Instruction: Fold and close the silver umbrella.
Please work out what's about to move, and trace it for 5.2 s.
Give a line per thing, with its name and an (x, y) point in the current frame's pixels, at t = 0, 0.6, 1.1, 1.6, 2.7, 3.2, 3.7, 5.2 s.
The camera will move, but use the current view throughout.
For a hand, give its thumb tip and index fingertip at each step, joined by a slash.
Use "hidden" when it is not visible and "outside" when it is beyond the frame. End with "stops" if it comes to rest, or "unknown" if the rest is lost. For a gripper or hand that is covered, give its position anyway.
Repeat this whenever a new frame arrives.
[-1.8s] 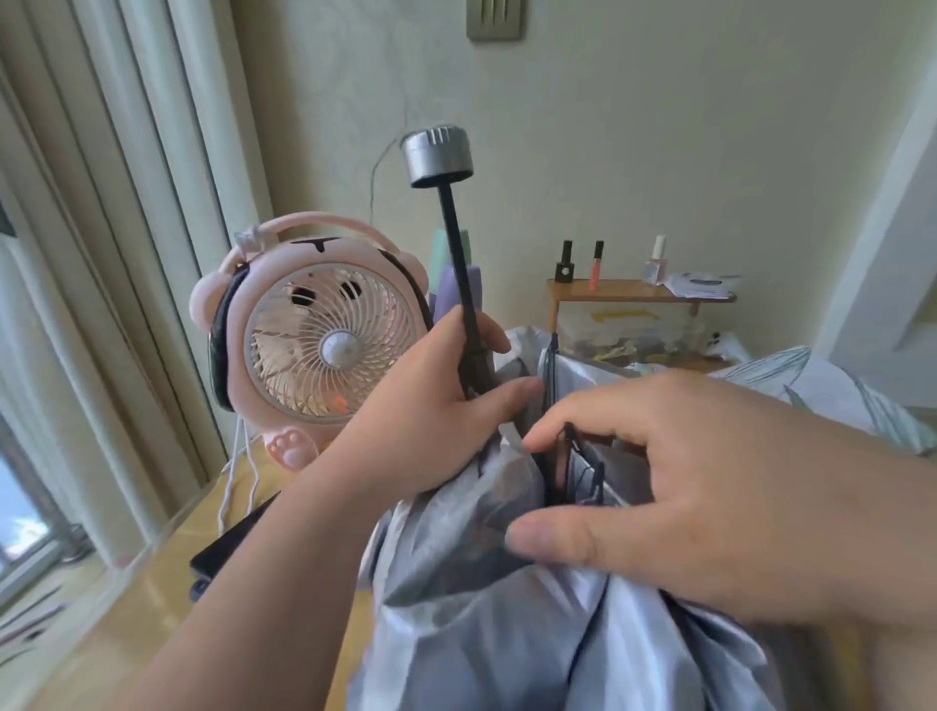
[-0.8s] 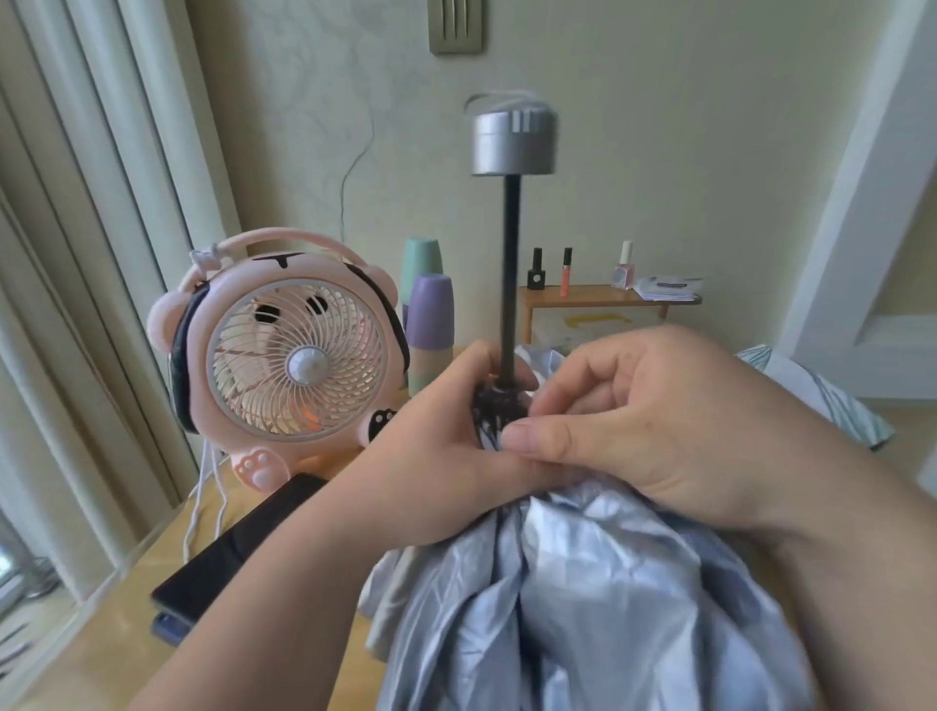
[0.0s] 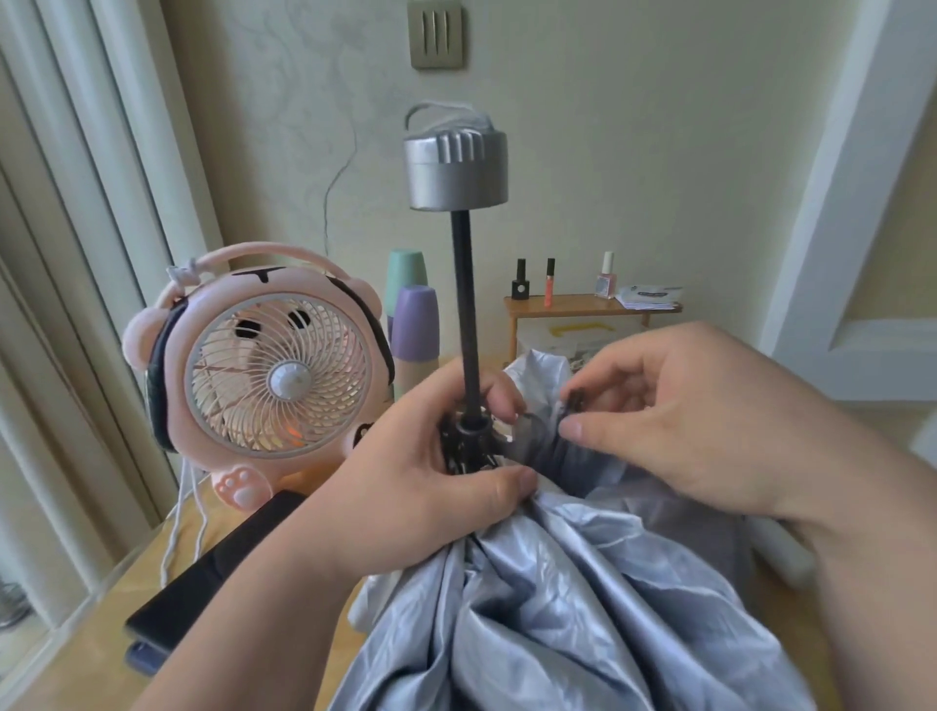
silver folding umbrella: (505, 535) (498, 549) (511, 512) (476, 496) (482, 499) (505, 555) (507, 522) (680, 530)
left hand: (535, 472)/(507, 423) (554, 476)/(531, 402) (490, 374)/(450, 367) (475, 402)/(470, 399) (485, 324)/(424, 380) (534, 420)/(515, 451) (524, 438)/(522, 436) (394, 357)/(342, 371)
right hand: (551, 419)/(563, 414) (508, 428)/(474, 425) (518, 423)/(537, 395) (616, 551)/(576, 400) (545, 434)/(552, 353) (405, 383)/(515, 423) (439, 386)/(481, 415) (755, 482)/(776, 528)

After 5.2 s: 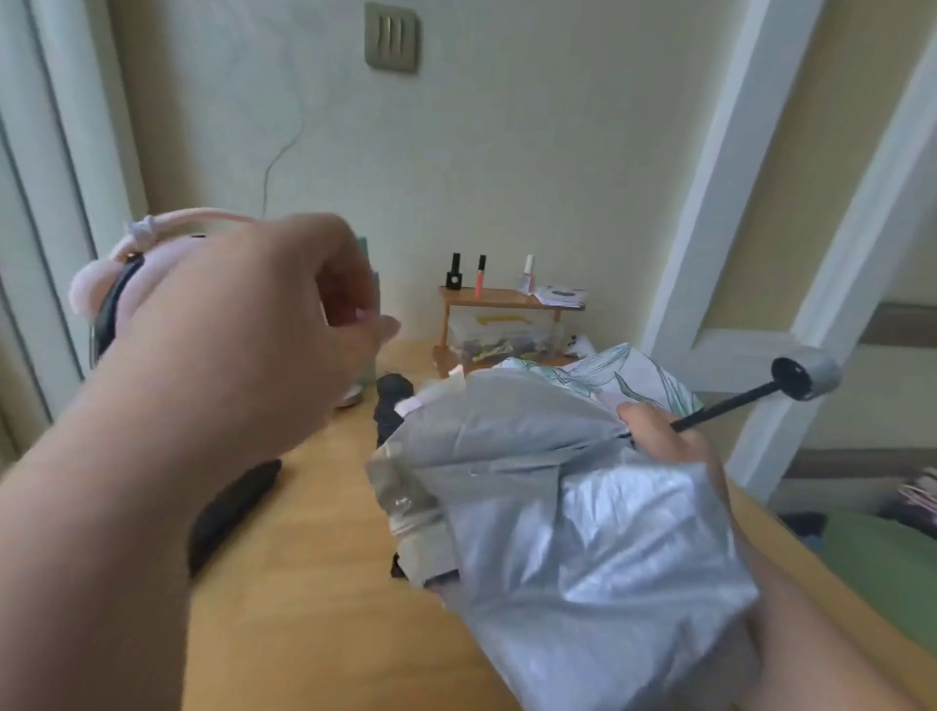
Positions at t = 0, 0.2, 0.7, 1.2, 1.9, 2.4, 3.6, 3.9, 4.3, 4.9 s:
silver folding umbrella: (571, 454) (583, 461) (581, 442) (553, 457) (518, 442) (521, 437) (503, 532) (506, 559) (469, 547) (491, 547)
left hand: (390, 301)/(354, 307) (569, 443)/(565, 443) (562, 430)/(558, 400) (509, 474)/(505, 451) (439, 485)/(462, 472) (460, 492)/(499, 451) (440, 576)/(451, 532) (438, 523)/(420, 524) (391, 469)/(395, 440) (469, 582)/(483, 537)
right hand: (620, 417)/(631, 448) (624, 409)/(640, 433) (625, 389)/(638, 435) (599, 387)/(585, 450) (546, 499)/(569, 482) (575, 549)/(576, 506) (550, 523)/(538, 460) (591, 583)/(603, 567) (446, 515)/(435, 491) (527, 618)/(480, 525)

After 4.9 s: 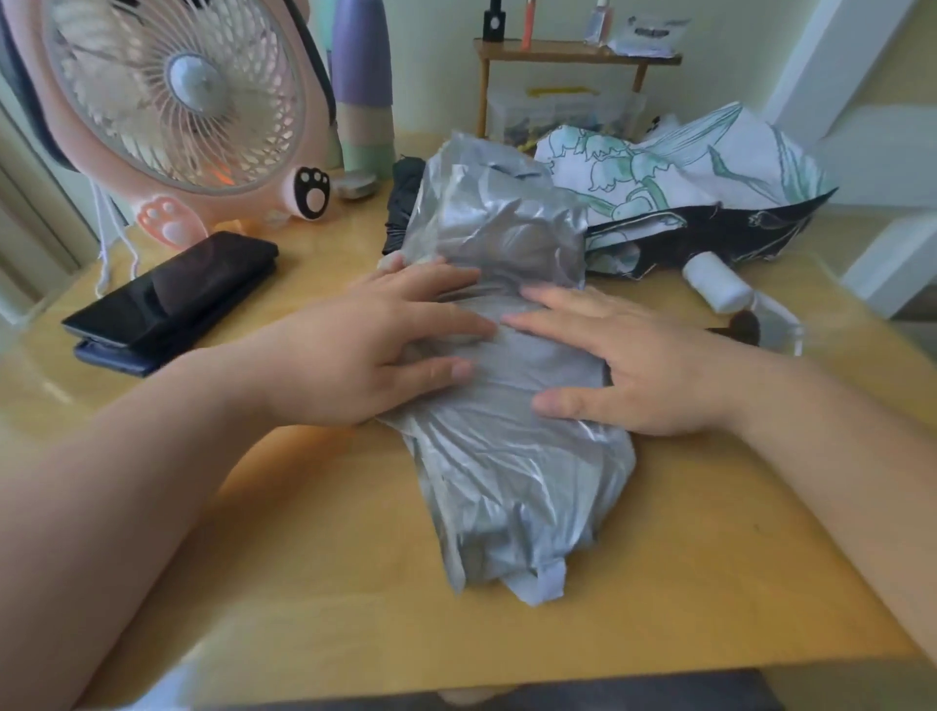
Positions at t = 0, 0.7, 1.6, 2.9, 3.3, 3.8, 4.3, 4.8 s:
silver folding umbrella: (505, 330) (539, 372) (550, 333) (580, 429) (553, 427) (556, 471) (544, 448) (551, 434)
left hand: (471, 362)/(498, 322) (526, 581)/(507, 479) (449, 408)/(385, 277) (554, 687)/(457, 443) (513, 668)/(465, 667) (526, 667)/(499, 572) outside (597, 600)/(606, 494)
right hand: (542, 405)/(497, 310) (671, 416)/(695, 414) (608, 476)/(704, 246) (679, 572)/(677, 405) (679, 535)/(689, 428) outside/(691, 677) outside (639, 591)/(635, 614)

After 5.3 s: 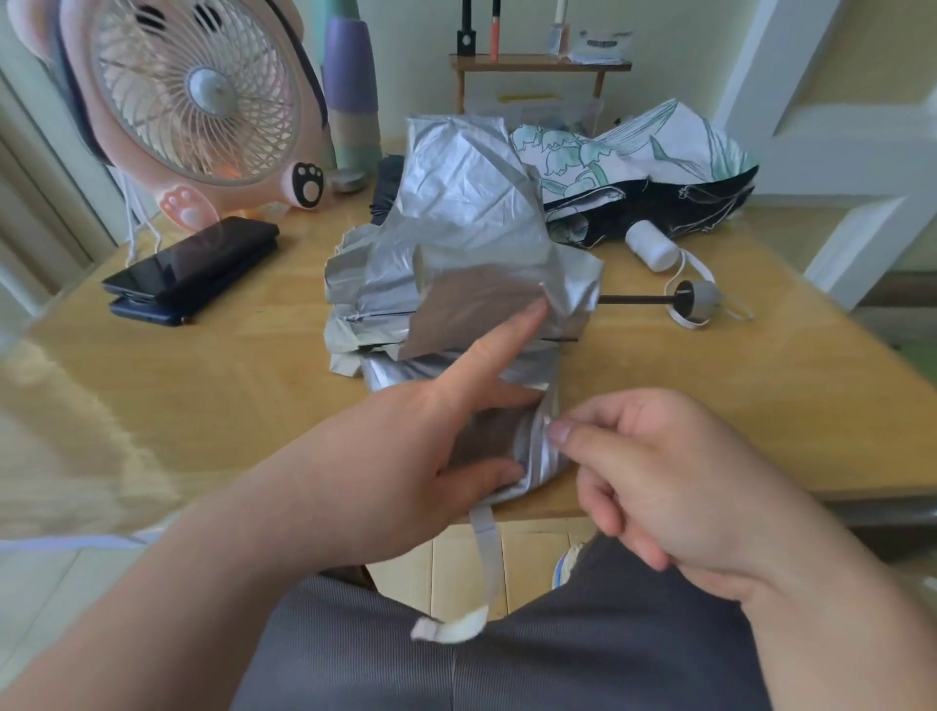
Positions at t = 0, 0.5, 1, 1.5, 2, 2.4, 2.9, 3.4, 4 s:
silver folding umbrella: (471, 305) (470, 306) (466, 323) (465, 317) (463, 313) (449, 296) (460, 299) stops
left hand: (518, 473)/(551, 296) (523, 494)/(536, 351) (478, 474)/(525, 351) (428, 531)/(452, 394) (397, 546)/(409, 497) (483, 431)/(412, 364) (486, 493)/(484, 393) (495, 428)/(454, 425) (440, 416)/(425, 388)
right hand: (552, 422)/(546, 450) (569, 459)/(564, 477) (532, 445)/(539, 479) (543, 516)/(490, 455) (590, 535)/(576, 520) (593, 362)/(584, 331) (577, 413)/(559, 394) (573, 405)/(557, 380) (564, 461)/(555, 359)

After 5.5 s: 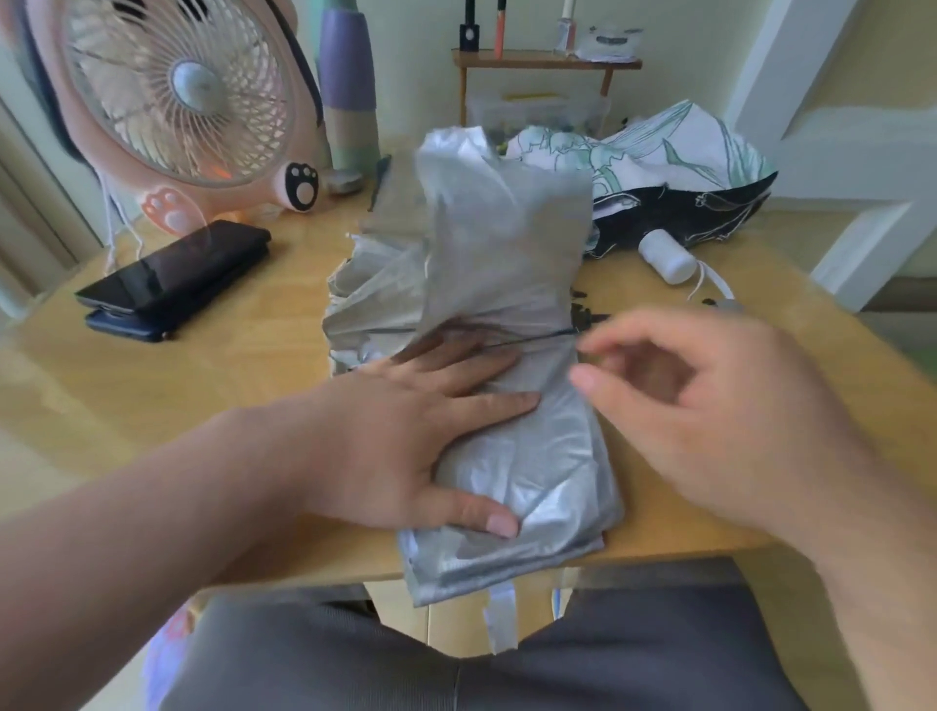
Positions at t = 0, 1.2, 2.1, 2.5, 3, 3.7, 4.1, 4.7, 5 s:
silver folding umbrella: (490, 325) (488, 344) (477, 314) (483, 327) (480, 324) (474, 306) (481, 319) (483, 315) (475, 316)
left hand: (515, 524)/(545, 381) (567, 535)/(521, 302) (477, 424)/(476, 303) (511, 545)/(504, 351) (510, 529)/(523, 387) (483, 365)/(425, 316) (543, 422)/(519, 443) (493, 431)/(514, 417) (463, 427)/(494, 421)
right hand: (575, 366)/(577, 357) (500, 397)/(477, 333) (483, 404)/(469, 292) (532, 527)/(486, 330) (550, 475)/(540, 376) (600, 378)/(602, 307) (552, 393)/(570, 285) (601, 423)/(601, 302) (604, 418)/(596, 334)

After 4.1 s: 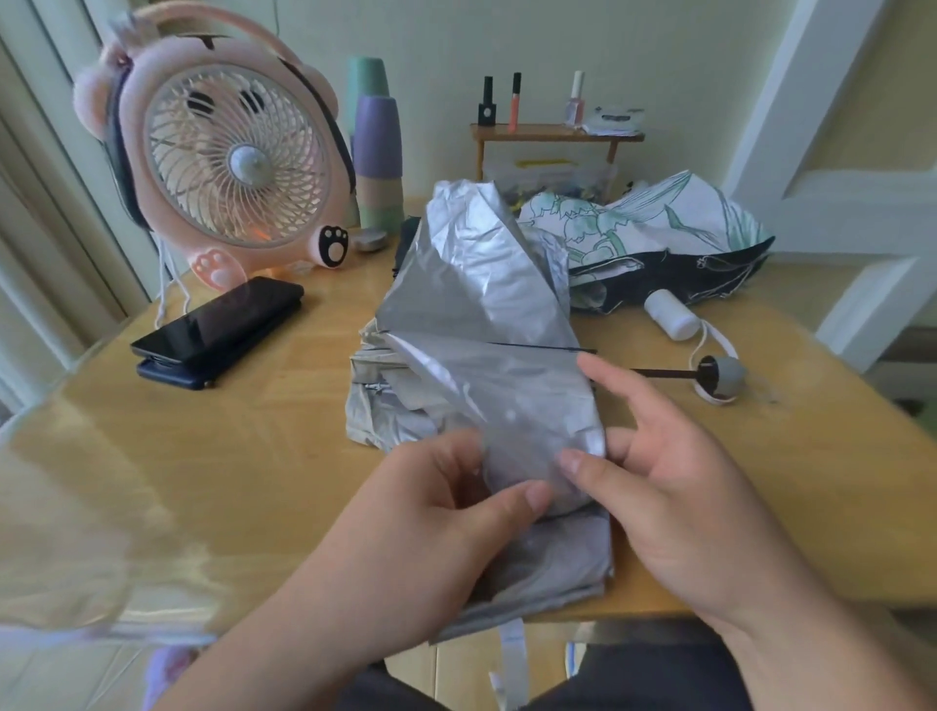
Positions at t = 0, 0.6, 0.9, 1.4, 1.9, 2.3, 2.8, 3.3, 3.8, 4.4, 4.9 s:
left hand: (551, 480)/(529, 498) (506, 488)/(524, 474) (478, 482)/(506, 476) (500, 558)/(456, 573) (483, 571)/(433, 575) (511, 583)/(408, 589) (503, 655)/(460, 498) (516, 466)/(441, 361) (503, 441)/(490, 332) (538, 460)/(510, 374) (503, 498)/(477, 375)
right hand: (560, 450)/(576, 350) (602, 485)/(604, 369) (606, 480)/(600, 398) (615, 514)/(613, 448) (603, 508)/(594, 477) (578, 557)/(572, 520) (590, 582)/(570, 559) (583, 420)/(585, 368) (564, 397)/(581, 341) (565, 420)/(589, 333) (585, 477)/(594, 356)

